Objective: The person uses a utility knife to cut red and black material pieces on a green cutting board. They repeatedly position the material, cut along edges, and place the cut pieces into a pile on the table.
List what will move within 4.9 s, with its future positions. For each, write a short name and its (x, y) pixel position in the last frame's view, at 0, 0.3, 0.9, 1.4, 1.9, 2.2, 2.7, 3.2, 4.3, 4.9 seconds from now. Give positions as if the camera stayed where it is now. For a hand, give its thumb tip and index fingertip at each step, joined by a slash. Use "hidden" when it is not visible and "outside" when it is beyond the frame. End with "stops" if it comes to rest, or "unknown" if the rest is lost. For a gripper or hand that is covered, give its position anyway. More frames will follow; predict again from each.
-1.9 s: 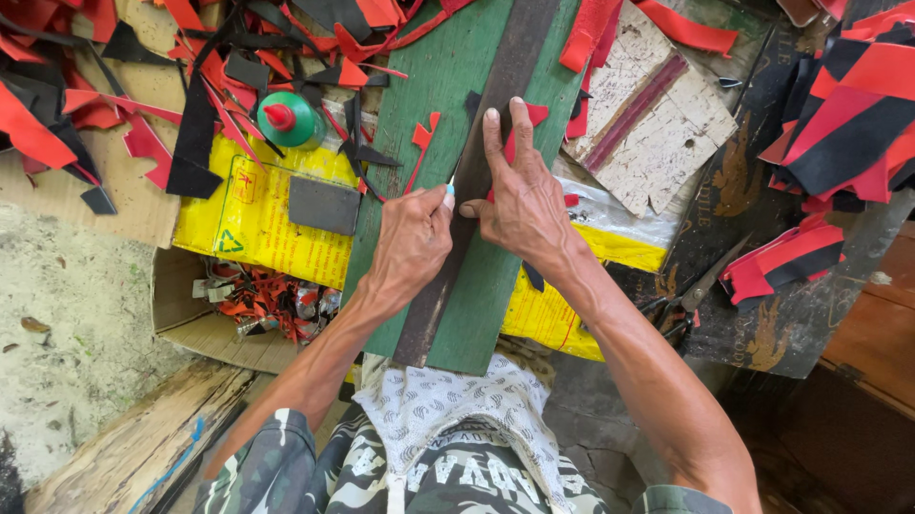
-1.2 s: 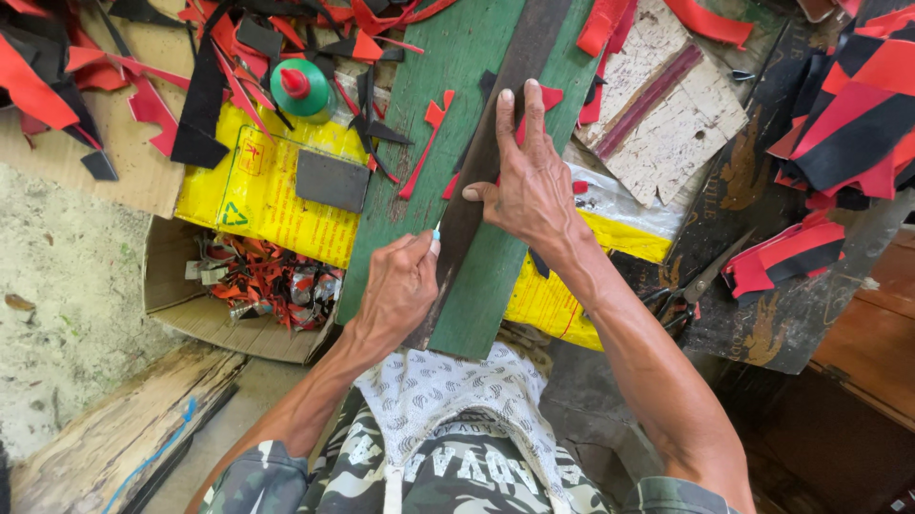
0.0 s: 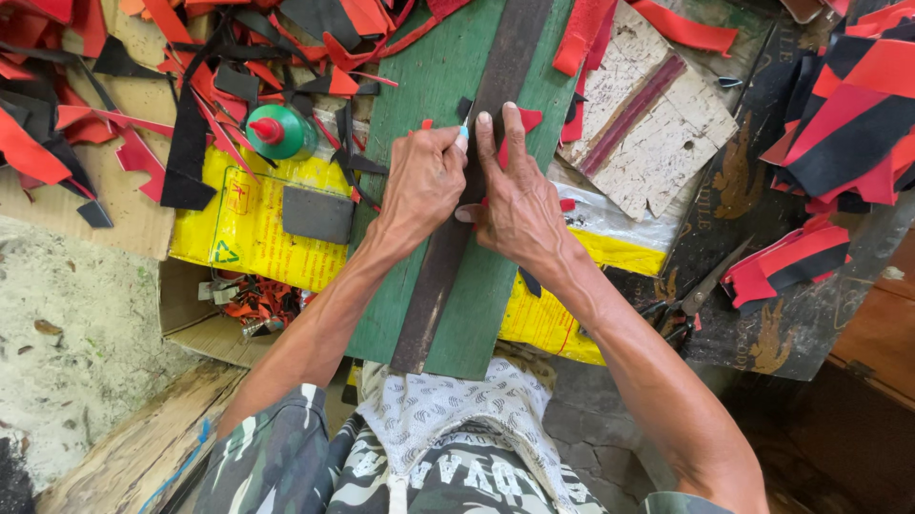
light blue utility knife: (463, 137) (450, 178) (433, 243) (439, 186) (462, 131) (461, 137) (451, 171) (430, 246) (460, 133) (461, 134)
left hand: (462, 134)/(460, 154) (449, 179)/(447, 190) (432, 246)/(433, 243) (440, 196)/(445, 177) (461, 134)/(468, 147) (460, 135)/(459, 147) (453, 168)/(451, 171) (430, 249)/(431, 241) (463, 133)/(472, 143) (462, 135)/(456, 154)

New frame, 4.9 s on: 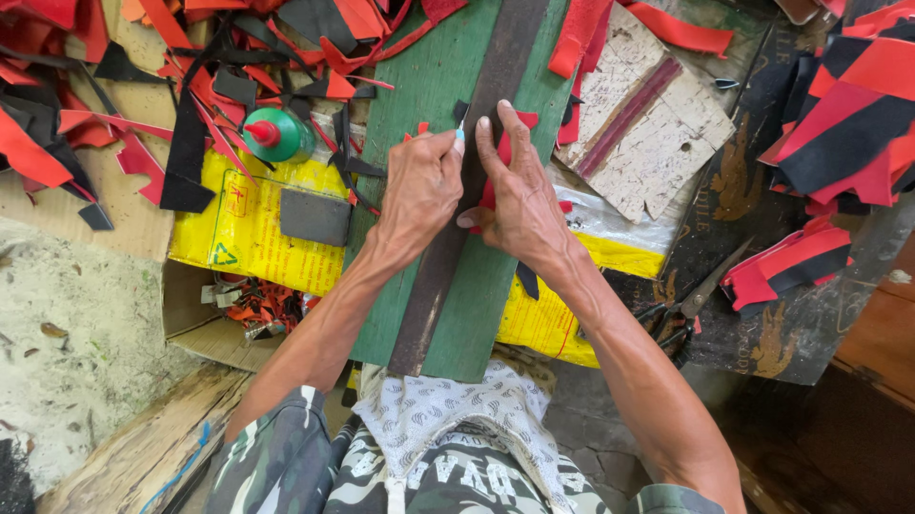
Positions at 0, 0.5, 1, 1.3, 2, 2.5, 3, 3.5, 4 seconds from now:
light blue utility knife: (459, 137) (463, 132) (409, 222) (409, 209) (435, 191) (382, 232) stops
notched red and black material piece: (503, 151) (507, 146) (497, 198) (497, 198) (508, 169) (615, 163) (863, 89) (863, 111) (863, 111)
left hand: (460, 138)/(454, 157) (464, 132)/(458, 150) (414, 226)/(420, 218) (411, 215)/(419, 203) (443, 199)/(425, 203) (398, 227)/(390, 219) stops
right hand: (466, 230)/(482, 121) (471, 220)/(488, 113) (481, 157)/(490, 92) (477, 117)/(480, 104) (494, 216)/(534, 178) (657, 167)/(681, 153) (755, 131)/(797, 67) (874, 142)/outside (767, 227)/(836, 193)

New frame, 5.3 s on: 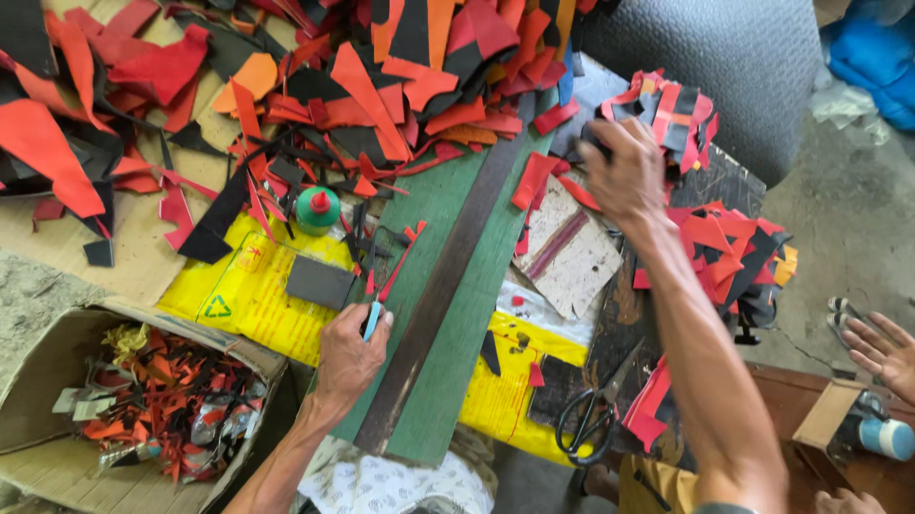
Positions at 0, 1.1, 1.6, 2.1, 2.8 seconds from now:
light blue utility knife: (372, 320) (370, 323) (364, 322) (407, 255) (362, 355)
T-shaped red and black material piece: hidden (544, 67) (469, 247) (472, 247) (470, 255)
thin red offcut strip: (402, 260) (402, 260) (402, 260) (409, 233) (372, 221)
left hand: (388, 314)/(383, 314) (385, 318)/(378, 323) (380, 319)/(374, 316) (417, 259)/(404, 253) (384, 351)/(370, 357)
right hand: (586, 149)/(595, 129) (593, 25)/(610, 6) (506, 250)/(515, 234) (473, 275)/(502, 243) (522, 190)/(529, 157)

